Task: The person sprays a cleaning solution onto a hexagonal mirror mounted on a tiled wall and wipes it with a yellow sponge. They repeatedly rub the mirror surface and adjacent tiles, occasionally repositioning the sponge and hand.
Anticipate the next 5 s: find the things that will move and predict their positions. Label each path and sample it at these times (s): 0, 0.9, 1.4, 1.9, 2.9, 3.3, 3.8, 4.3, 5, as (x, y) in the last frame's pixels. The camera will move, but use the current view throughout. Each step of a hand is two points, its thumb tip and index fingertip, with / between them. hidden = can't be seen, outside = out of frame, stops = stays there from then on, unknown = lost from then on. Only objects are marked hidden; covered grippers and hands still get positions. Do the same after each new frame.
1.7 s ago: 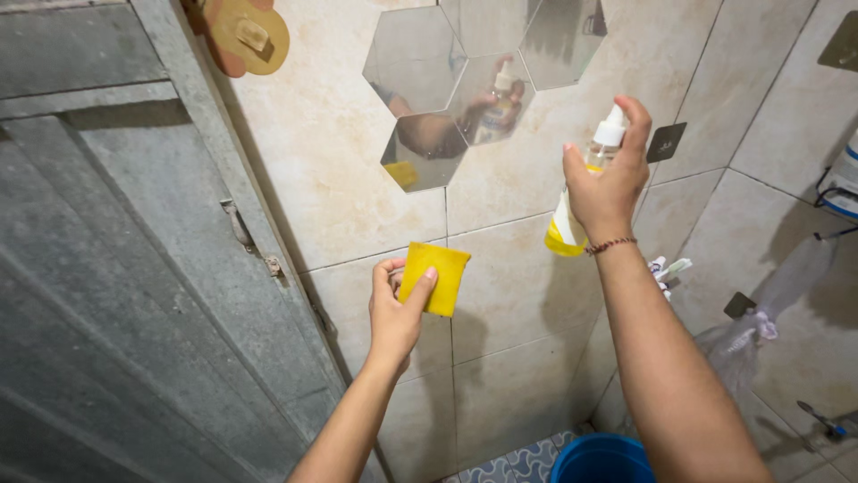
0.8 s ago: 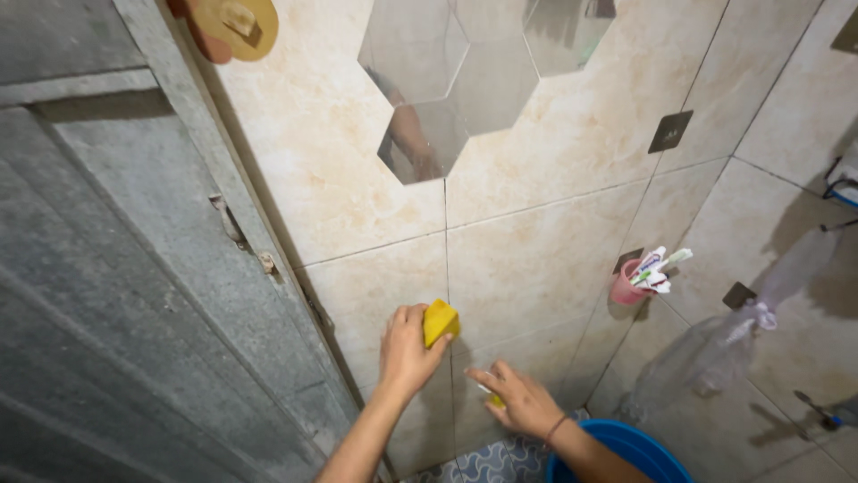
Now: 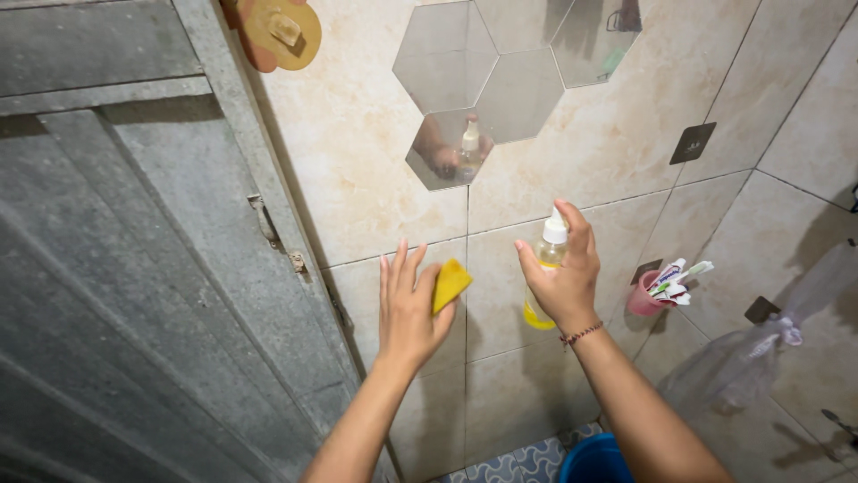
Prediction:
clear spray bottle with yellow liquid: (546, 271) (545, 198) (638, 225) (768, 158) (563, 217) (517, 262) (582, 292) (575, 278) (694, 145)
yellow sponge: (449, 284) (437, 250) (454, 255) (485, 256) (436, 277) (416, 277) (406, 281) (439, 286) (446, 284)
left hand: (451, 300)/(440, 267) (442, 266)/(422, 238) (459, 272)/(444, 240) (491, 274)/(477, 241) (439, 297)/(424, 263) (411, 297)/(400, 263) (401, 302)/(391, 268) (434, 307)/(428, 271) (442, 305)/(434, 269)
right hand: (520, 244)/(561, 202) (524, 160)/(560, 110) (626, 182)/(665, 147) (775, 124)/(851, 76) (538, 183)/(574, 141) (483, 237)/(491, 197) (557, 269)/(566, 233) (550, 247)/(570, 212) (687, 101)/(753, 54)

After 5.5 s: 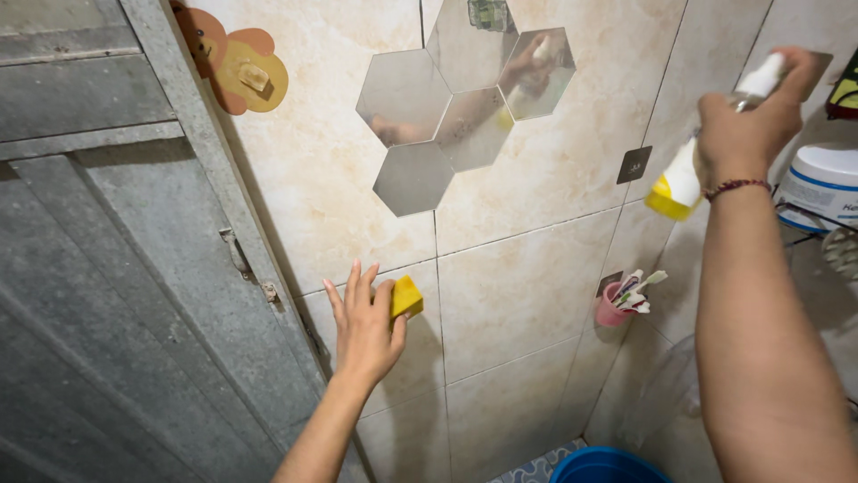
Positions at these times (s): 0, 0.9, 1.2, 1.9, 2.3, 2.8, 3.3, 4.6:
clear spray bottle with yellow liquid: (712, 140) (673, 280) (814, 321) outside outside outside outside outside
yellow sponge: (405, 298) (514, 289) (606, 306) (696, 312) (682, 302) (685, 299) (671, 293) (788, 320)
left hand: (402, 317)/(392, 284) (510, 307)/(507, 275) (597, 323)/(600, 287) (687, 332)/(691, 293) (675, 321)/(678, 281) (677, 317)/(678, 276) (662, 311)/(664, 273) (787, 316)/(786, 296)
right hand: (719, 113)/(767, 66) (652, 250)/(685, 212) (787, 291)/(831, 258) outside outside unknown

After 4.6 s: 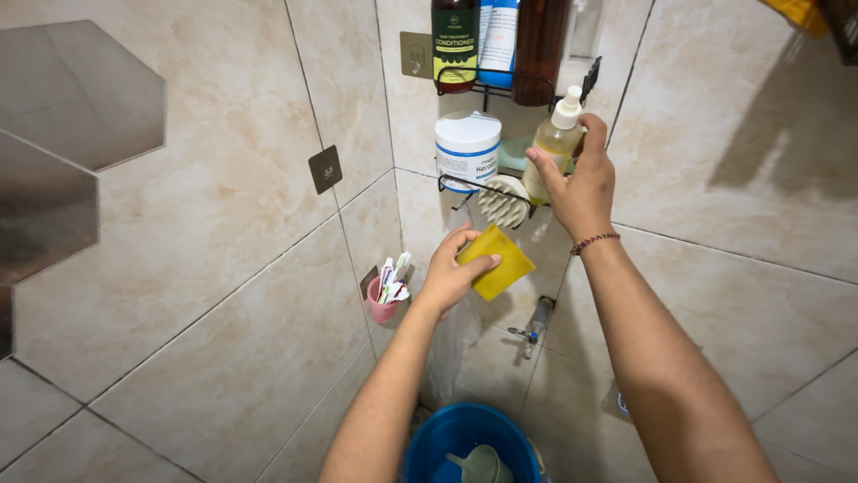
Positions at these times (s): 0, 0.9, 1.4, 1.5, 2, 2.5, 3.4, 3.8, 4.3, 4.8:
yellow sponge: (495, 262) (457, 249) (216, 283) (137, 235) outside outside outside (114, 107) outside outside
left hand: (492, 260)/(487, 241) (456, 248)/(447, 229) (186, 294)/(126, 254) (60, 311)/outside outside outside outside outside outside outside
right hand: (531, 153)/(579, 118) (540, 153)/(609, 126) (217, 303)/(215, 252) (123, 258)/(145, 187) outside outside outside (99, 122)/(117, 77) outside outside

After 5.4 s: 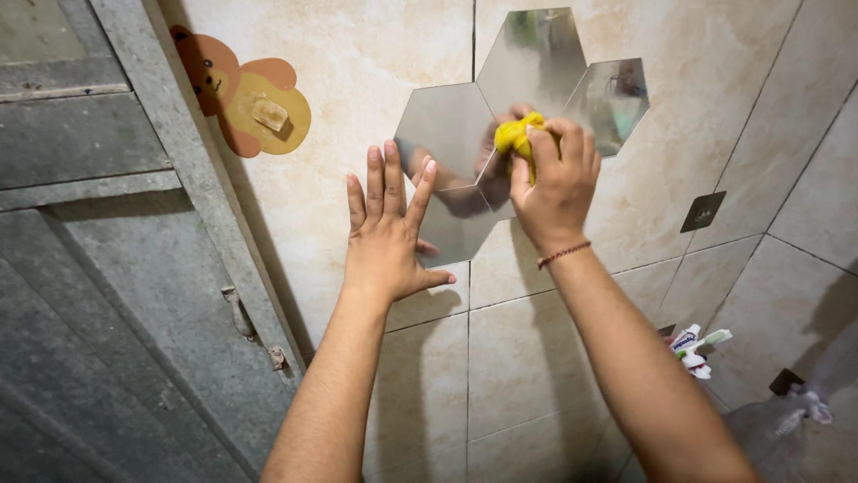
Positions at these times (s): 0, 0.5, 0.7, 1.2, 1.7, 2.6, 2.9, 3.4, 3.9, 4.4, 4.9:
yellow sponge: (521, 142) (515, 178) (478, 203) (539, 150) (514, 170) (502, 166) (564, 126) (621, 103) (575, 89) (565, 13) (493, 43)
left hand: (451, 280)/(428, 161) (447, 287)/(429, 159) (444, 292)/(425, 163) (437, 294)/(422, 163) (441, 288)/(422, 156) (461, 248)/(418, 158) (457, 235)/(428, 166) (466, 251)/(430, 173) (469, 254)/(431, 175) (470, 272)/(422, 184) (473, 277)/(422, 185)
right hand: (520, 163)/(528, 137) (512, 184)/(526, 156) (477, 211)/(480, 192) (540, 149)/(549, 134) (517, 161)/(526, 148) (495, 172)/(506, 156) (558, 124)/(574, 109) (621, 102)/(642, 85) (577, 102)/(598, 70) (571, 29)/outside (497, 61)/(493, 38)

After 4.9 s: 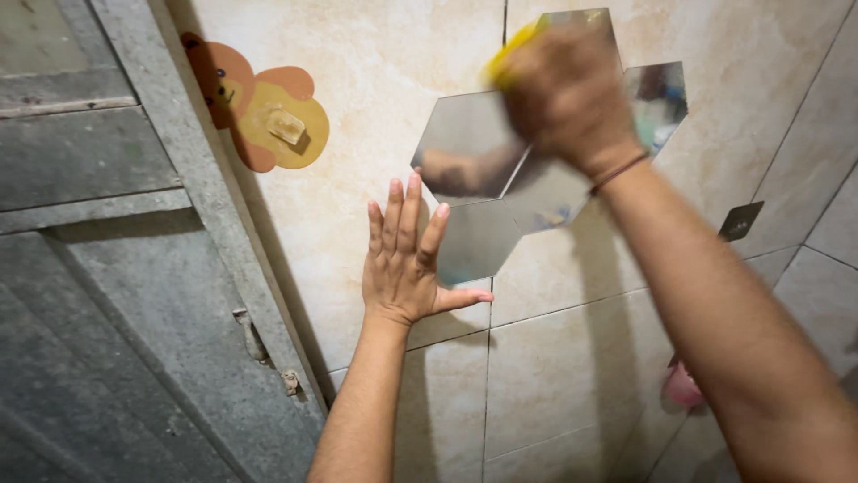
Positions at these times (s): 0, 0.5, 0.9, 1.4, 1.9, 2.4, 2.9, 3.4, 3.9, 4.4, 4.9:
yellow sponge: (519, 56) (442, 193) (676, 98) (458, 254) (396, 244) (375, 176) (536, 4) (631, 35) (521, 159) (439, 290) (428, 210)
left hand: (494, 299)/(443, 204) (489, 305)/(437, 204) (497, 305)/(447, 205) (489, 311)/(443, 207) (419, 285)/(326, 186) (371, 264)/(350, 186) (364, 224)/(367, 123) (366, 225)/(354, 115) (369, 233)/(352, 123) (368, 231)/(348, 120) (341, 214)/(346, 115)
right hand: (522, 75)/(518, 52) (440, 213)/(427, 190) (667, 97)/(694, 80) (464, 268)/(452, 259) (416, 251)/(379, 237) (407, 191)/(366, 161) (516, 33)/outside (618, 53)/(665, 15) (534, 175)/(526, 157) (439, 313)/(426, 286) (425, 238)/(417, 203)

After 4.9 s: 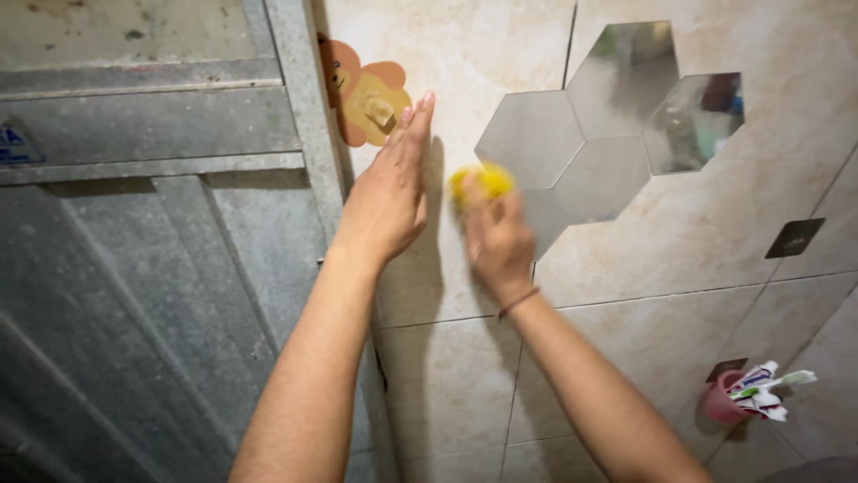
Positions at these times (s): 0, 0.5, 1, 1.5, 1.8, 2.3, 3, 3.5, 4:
yellow sponge: (480, 186) (446, 198) (507, 260) (534, 260) (649, 199) (611, 202) (665, 196) (727, 159) (781, 171)
left hand: (410, 179)/(425, 96) (447, 170)/(421, 91) (465, 180)/(423, 96) (482, 193)/(442, 120) (539, 224)/(532, 165) (553, 227)/(554, 175) (555, 225)/(554, 173) (711, 222)/(759, 180) (751, 210)/(787, 188)
right hand: (474, 212)/(471, 179) (430, 219)/(432, 204) (517, 275)/(506, 260) (511, 286)/(539, 249) (633, 223)/(679, 192) (608, 236)/(640, 201) (653, 224)/(695, 180) (700, 228)/(755, 182) (730, 273)/(766, 236)

